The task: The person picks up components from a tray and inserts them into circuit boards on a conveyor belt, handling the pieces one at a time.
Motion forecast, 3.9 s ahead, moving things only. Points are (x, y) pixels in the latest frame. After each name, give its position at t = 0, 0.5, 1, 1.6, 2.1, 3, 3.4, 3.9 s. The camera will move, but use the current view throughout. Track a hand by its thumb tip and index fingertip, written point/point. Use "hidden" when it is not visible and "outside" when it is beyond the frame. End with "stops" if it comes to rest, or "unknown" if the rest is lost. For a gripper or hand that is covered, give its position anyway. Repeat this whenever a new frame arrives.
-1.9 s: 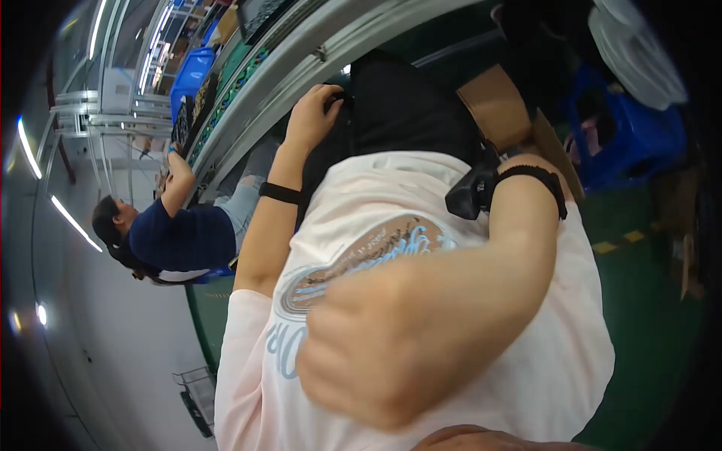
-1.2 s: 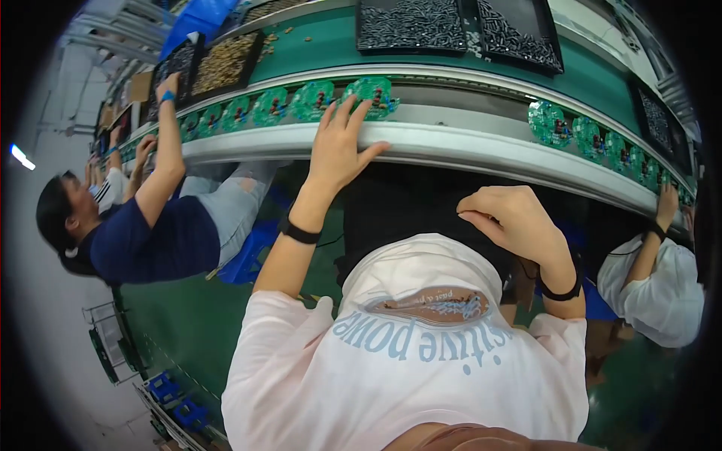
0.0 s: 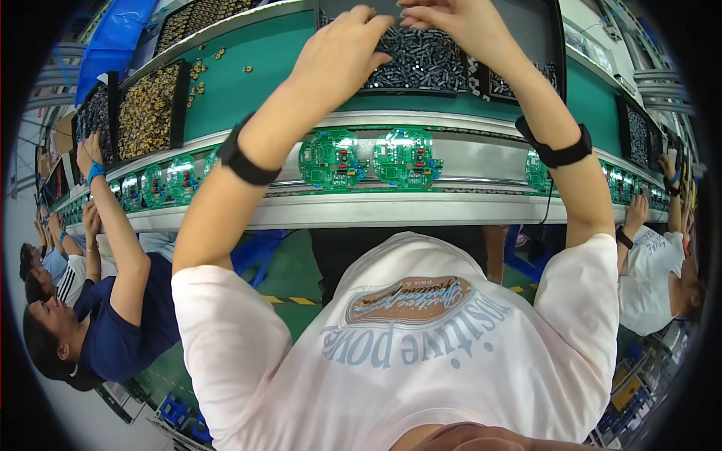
small black capacitor: hidden (471, 93) (427, 136) (408, 132) hidden hidden hidden hidden
small black capacitor: hidden hidden hidden (341, 110) (329, 127) stops
left hand: (376, 40)/(384, 23) (403, 30)/(398, 27) (390, 29)/(394, 21) (316, 112)/(327, 101) (311, 130)/(323, 121) (320, 133)/(323, 125) stops
right hand: (410, 14)/(402, 6) (485, 92)/(467, 89) (436, 145)/(430, 134) (416, 135)/(412, 127) (429, 115)/(420, 103) unknown

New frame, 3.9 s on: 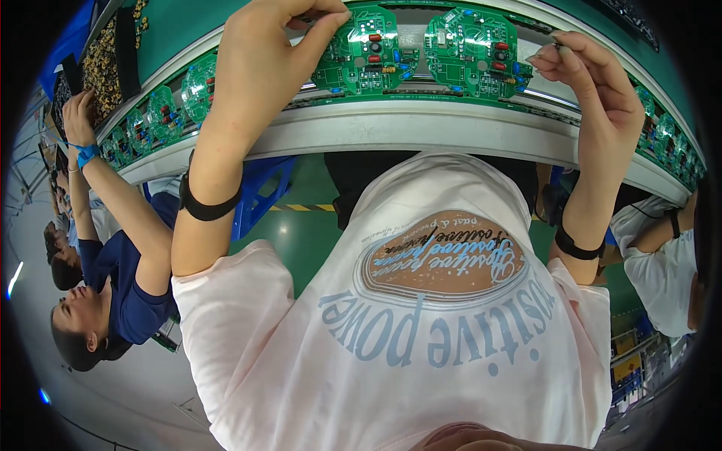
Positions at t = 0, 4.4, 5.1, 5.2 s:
small black capacitor: hidden (617, 40) (586, 44) (580, 44)
left hand: (335, 17)/(337, 9) (367, 87)/(369, 79) (377, 82)/(377, 78) (381, 86)/(381, 82)

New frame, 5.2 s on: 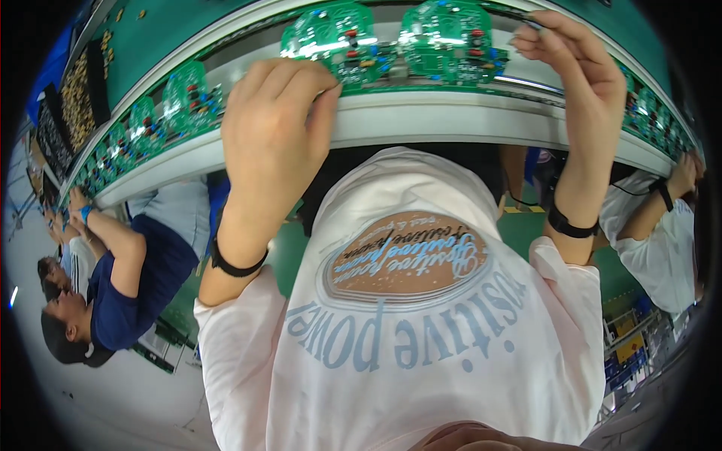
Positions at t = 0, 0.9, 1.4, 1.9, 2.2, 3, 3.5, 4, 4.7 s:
small black capacitor: (534, 25) (520, 44) (483, 55) (494, 50) (500, 51) (507, 55) (514, 57) (509, 53) (517, 52)
small black capacitor: hidden hidden hidden hidden hidden (358, 34) (373, 36) (399, 37) (406, 35)
right hand: (550, 40)/(536, 15) (537, 56)/(527, 39) (486, 57)/(489, 44) (505, 58)/(505, 46) (507, 55)/(507, 43) (522, 57)/(516, 41) (523, 58)/(522, 45) (521, 57)/(520, 40) (531, 65)/(531, 51)

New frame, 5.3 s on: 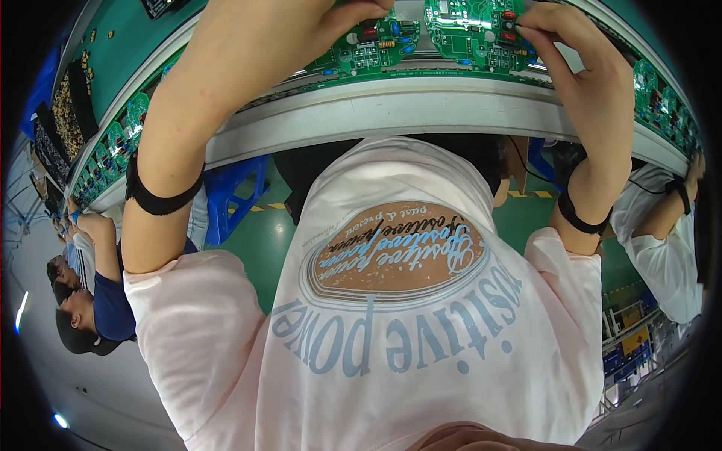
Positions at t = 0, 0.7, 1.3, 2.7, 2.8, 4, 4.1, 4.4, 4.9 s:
round green circuit board: (353, 36) (353, 36) (374, 48) (568, 49) stops
round green circuit board: hidden hidden hidden (352, 24) (353, 24) (370, 30) stops
left hand: (403, 22)/(403, 5) (422, 30)/(419, 14) (385, 13)/(375, 6) (360, 106)/(345, 34) (360, 102)/(347, 29) unknown

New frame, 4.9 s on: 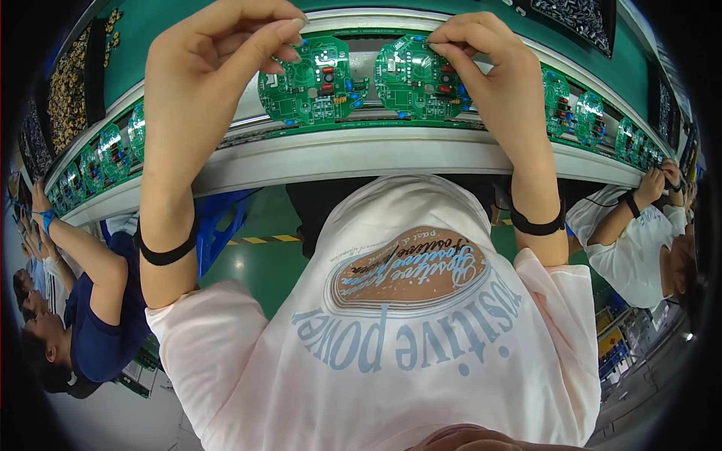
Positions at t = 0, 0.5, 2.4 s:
small black capacitor: (303, 21) (309, 27) (321, 42)
left hand: (273, 28)/(284, 11) (266, 32)/(289, 30) (323, 45)/(322, 34)
right hand: (441, 47)/(436, 35) (442, 46)/(436, 36) outside

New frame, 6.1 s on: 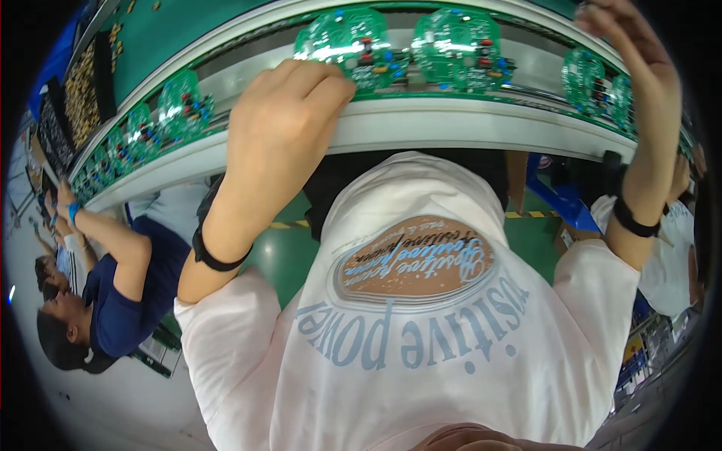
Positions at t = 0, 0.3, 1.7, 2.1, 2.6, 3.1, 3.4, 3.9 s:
small black capacitor: (583, 7) (561, 24) (493, 57) (500, 54) (507, 48) (506, 46) (508, 52) (513, 49)
small black capacitor: hidden hidden hidden hidden (376, 19) (376, 20) (393, 25) (403, 34)
left hand: (339, 102)/(342, 92) (345, 93)/(352, 83) outside outside (357, 25)/(375, 19) (357, 24)/(372, 19) (378, 27)/(383, 13) (383, 36)/(390, 25)
right hand: (590, 5)/outside (565, 33)/(559, 23) (504, 64)/(504, 54) (513, 57)/(503, 47) (521, 52)/(514, 39) (518, 52)/(513, 39) (520, 54)/(515, 42) (530, 61)/(528, 51)

